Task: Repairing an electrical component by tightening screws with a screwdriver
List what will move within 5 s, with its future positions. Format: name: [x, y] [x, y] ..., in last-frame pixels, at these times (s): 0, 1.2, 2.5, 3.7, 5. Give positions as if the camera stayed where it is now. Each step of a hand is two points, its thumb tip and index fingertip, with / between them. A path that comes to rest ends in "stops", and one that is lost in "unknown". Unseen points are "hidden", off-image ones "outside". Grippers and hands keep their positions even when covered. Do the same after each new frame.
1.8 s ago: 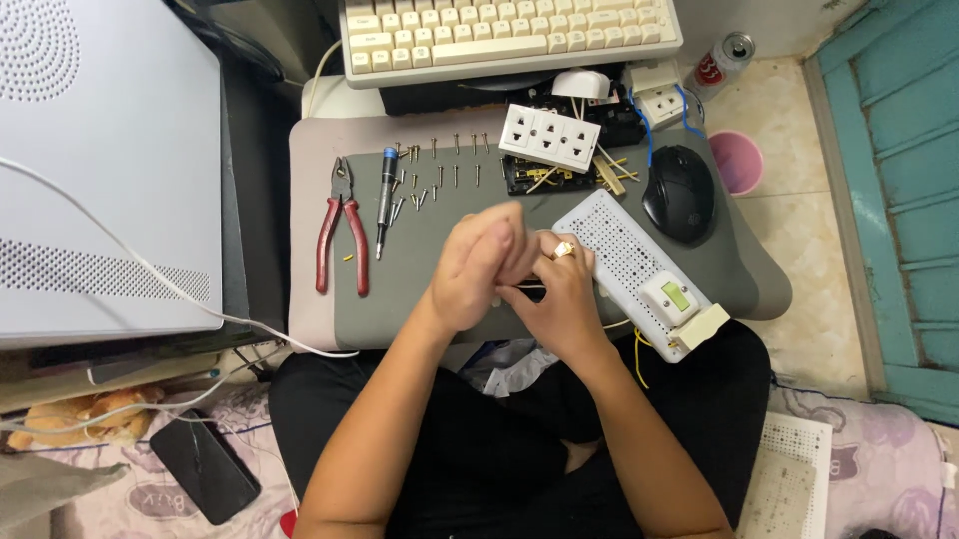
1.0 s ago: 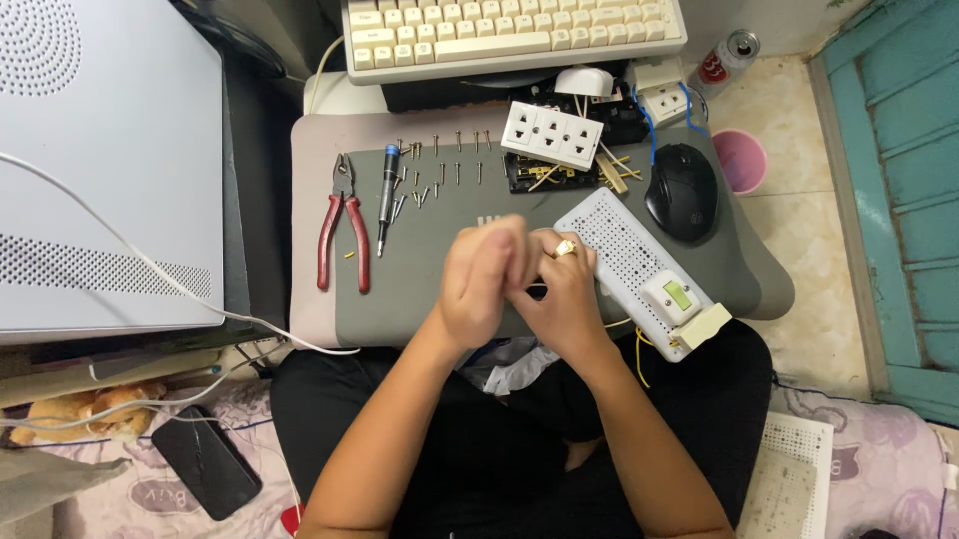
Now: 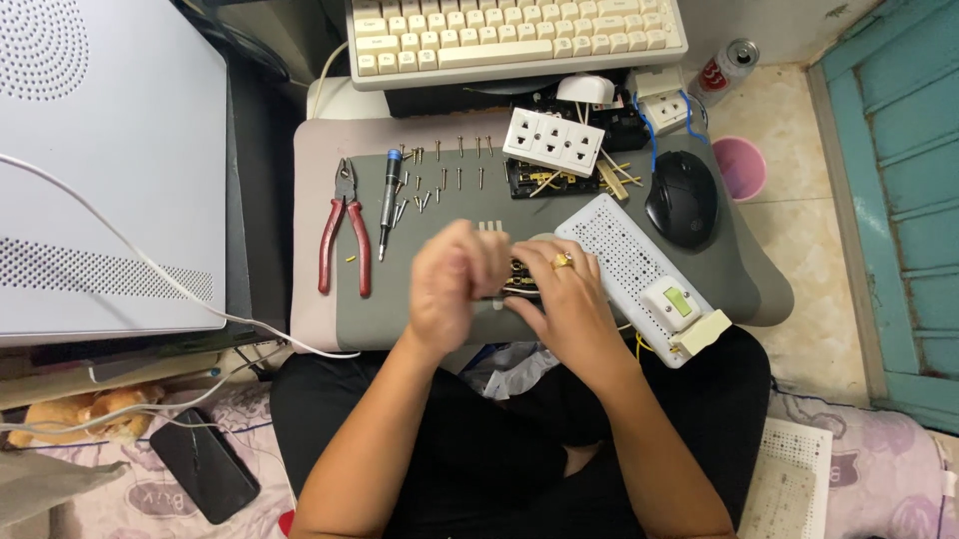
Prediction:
black socket base with brass contacts: [524, 274] [599, 251] [645, 239] [649, 247] [579, 258]
black-handled screwdriver: hidden [467, 277] [527, 272] [528, 279] [505, 301]
short white wire piece: [520, 290] [559, 299] hidden hidden hidden
left hand: [451, 245]/[480, 287] [484, 275]/[456, 268] [518, 279]/[534, 256] [515, 284]/[528, 270] [499, 304]/[513, 291]
right hand: [508, 297]/[508, 255] [556, 264]/[593, 213] [584, 240]/[606, 200] [593, 244]/[612, 210] [548, 255]/[556, 229]

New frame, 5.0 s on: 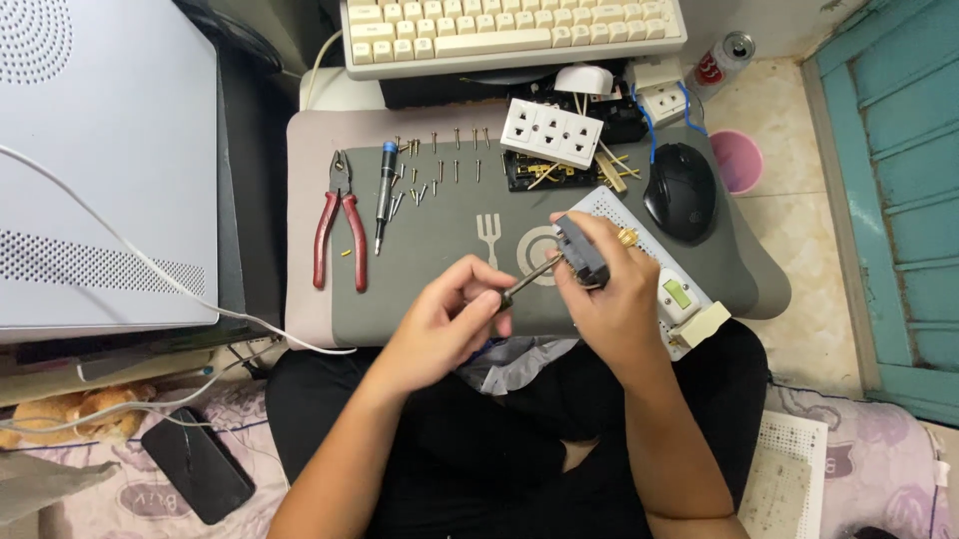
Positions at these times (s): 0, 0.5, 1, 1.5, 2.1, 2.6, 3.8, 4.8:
black socket base with brass contacts: [580, 252] [560, 255] [562, 257] [560, 257] [554, 263] [560, 272] [541, 269] [542, 270]
black-handled screwdriver: [505, 296] [497, 301] [500, 308] [498, 304] [487, 314] [496, 313] [487, 320] [493, 303]
left hand: [499, 299]/[513, 285] [498, 297]/[512, 290] [501, 302]/[517, 291] [499, 305]/[514, 291] [483, 304]/[513, 295] [495, 303]/[520, 294] [495, 296]/[518, 303] [493, 303]/[495, 293]
right hand: [548, 249]/[557, 222] [538, 252]/[538, 219] [537, 256]/[537, 224] [536, 257]/[534, 226] [530, 261]/[529, 229] [535, 257]/[527, 237] [527, 269]/[514, 237] [522, 264]/[514, 230]

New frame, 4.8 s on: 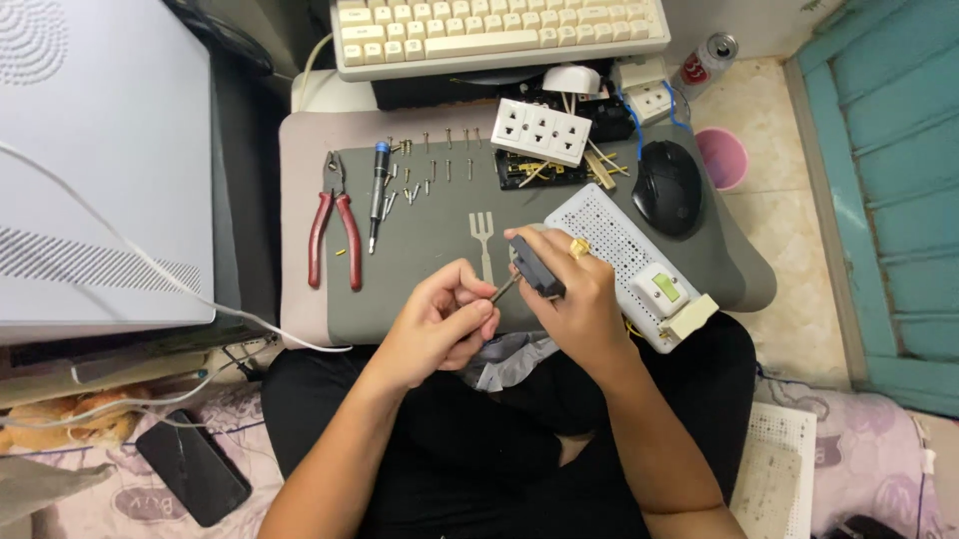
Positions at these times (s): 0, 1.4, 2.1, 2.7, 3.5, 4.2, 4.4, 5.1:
black socket base with brass contacts: [536, 268] [582, 258] [597, 262] [585, 281] [573, 266] [563, 259] [547, 266] [549, 256]
black-handled screwdriver: [489, 302] [483, 309] [498, 315] [492, 324] [493, 312] [486, 310] [487, 308] [501, 284]
left hand: [489, 302]/[490, 292] [478, 322]/[503, 277] [495, 325]/[516, 301] [482, 319]/[514, 307] [493, 318]/[510, 302] [503, 315]/[511, 290] [492, 311]/[507, 293] [495, 312]/[506, 289]
right hand: [516, 263]/[508, 229] [529, 267]/[533, 232] [532, 264]/[548, 233] [537, 260]/[546, 254] [532, 253]/[535, 244] [529, 254]/[527, 236] [524, 262]/[517, 242] [530, 260]/[520, 229]

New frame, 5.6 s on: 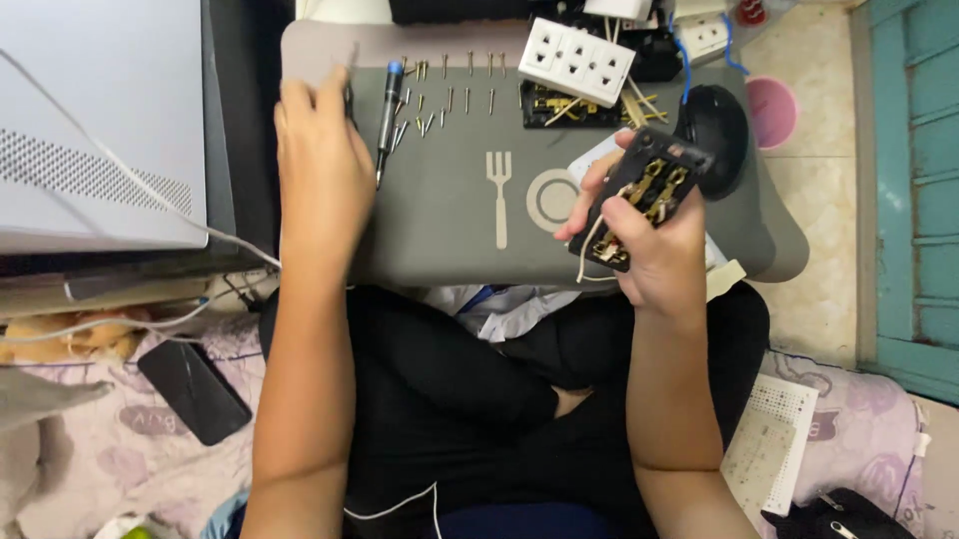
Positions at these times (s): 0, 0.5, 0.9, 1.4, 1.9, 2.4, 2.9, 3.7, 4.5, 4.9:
black socket base with brass contacts: [641, 195] [647, 199] [628, 203] [614, 206] [597, 208] [568, 227] [566, 231] [580, 216] stops
black-handled screwdriver: [349, 102] [402, 116] stops
short white wire piece: [590, 240] [615, 206] [591, 210] [579, 215] [560, 221] [539, 208] [558, 213] [581, 214] [568, 187] [546, 188]
left hand: [338, 132]/[348, 65] [592, 208]/[583, 201] [573, 222]/[566, 229] [562, 226]/[555, 236] [543, 240]/[536, 243] [535, 213]/[538, 198] [541, 244]/[567, 223] [575, 232]/[571, 222] [549, 207]/[553, 207] [549, 201]/[538, 191]
right hand: [605, 200]/[619, 143] [648, 207]/[644, 139] [600, 215]/[608, 154] [593, 218]/[591, 154] [581, 205]/[571, 175] [564, 213]/[560, 159] [564, 217]/[554, 176] [596, 195]/[577, 173] [604, 203]/[602, 171] [602, 193]/[590, 163]

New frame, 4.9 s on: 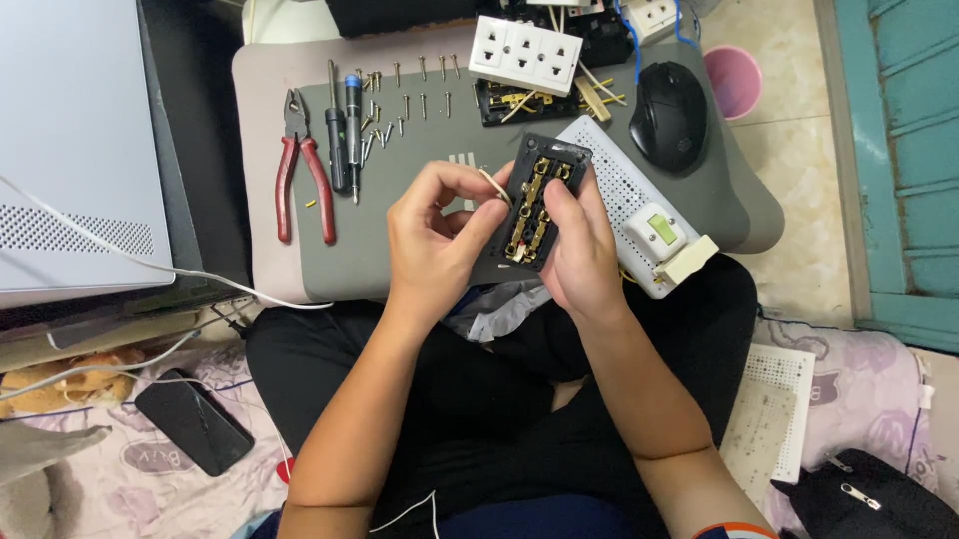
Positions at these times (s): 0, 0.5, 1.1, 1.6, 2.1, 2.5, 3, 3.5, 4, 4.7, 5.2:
black socket base with brass contacts: [539, 202] [518, 207] [501, 198] [528, 193] [532, 203] [537, 209] [532, 184] [482, 167] [385, 172] [376, 152] [356, 126]
short white wire piece: [494, 184] [492, 176] [479, 175] [489, 196] [500, 211] [361, 155] [329, 71] stops
white perforated board with switch: [632, 202] [632, 202] [632, 202] [632, 202] [632, 202] [632, 202] [632, 202] [632, 202] [612, 203] [657, 146] [526, 227]
left hand: [500, 197]/[488, 189] [486, 194]/[456, 152] [463, 190]/[436, 150] [475, 202]/[475, 186] [476, 202]/[482, 206] [327, 123]/[332, 143] [385, 148]/[389, 128] [492, 219]/[476, 144] [400, 203]/[386, 139] [364, 162]/[393, 140] [382, 159]/[344, 102]
right hand: [556, 183]/[542, 154] [510, 211]/[517, 155] [501, 204]/[504, 193] [539, 186]/[533, 166] [552, 181]/[537, 154] [527, 188]/[529, 173] [568, 167]/[553, 106] [512, 213]/[562, 114] [617, 269]/[647, 166] [639, 238]/[652, 146] [574, 273]/[542, 200]

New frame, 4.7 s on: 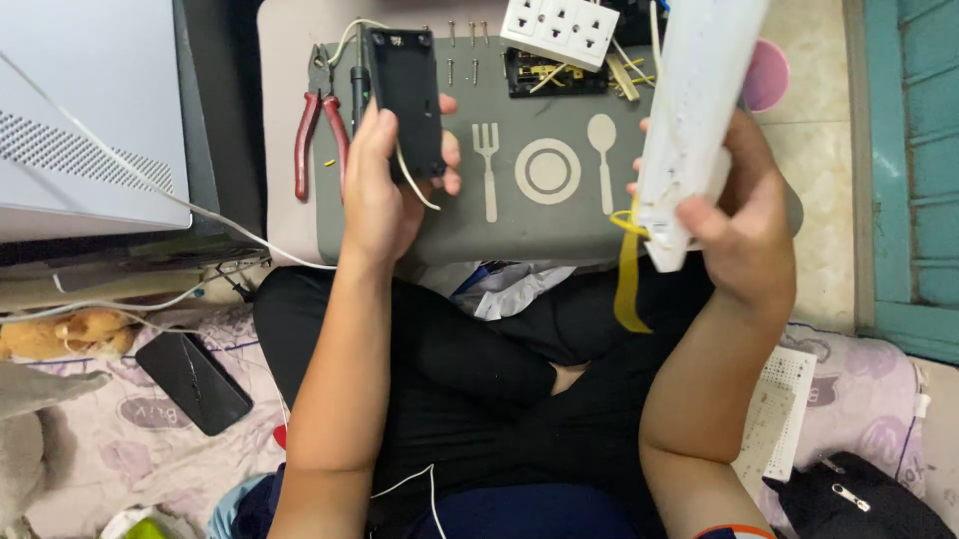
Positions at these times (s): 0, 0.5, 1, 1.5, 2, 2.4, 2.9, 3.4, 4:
black socket base with brass contacts: [405, 102] [385, 74] [500, 147] [486, 115] [479, 145] [477, 149] [521, 152] [527, 147] [673, 92]
white perforated board with switch: [692, 112] [546, 197] [537, 198] [535, 192] [533, 197] [490, 229] [498, 228] [506, 212] [546, 189]
left hand: [393, 110]/[421, 92] [408, 112]/[375, 47] [506, 175]/[497, 116] [472, 155]/[475, 94] [469, 170]/[481, 125] [477, 172]/[474, 118] [495, 224]/[494, 144] [481, 257]/[503, 163] [527, 228]/[537, 156]
right hand: [666, 207]/[686, 114] [590, 247]/[565, 169] [598, 235]/[569, 159] [588, 174]/[605, 113] [579, 207]/[582, 134] [534, 248]/[534, 162] [566, 155]/[543, 125] [553, 181]/[553, 116] [685, 120]/[728, 73]

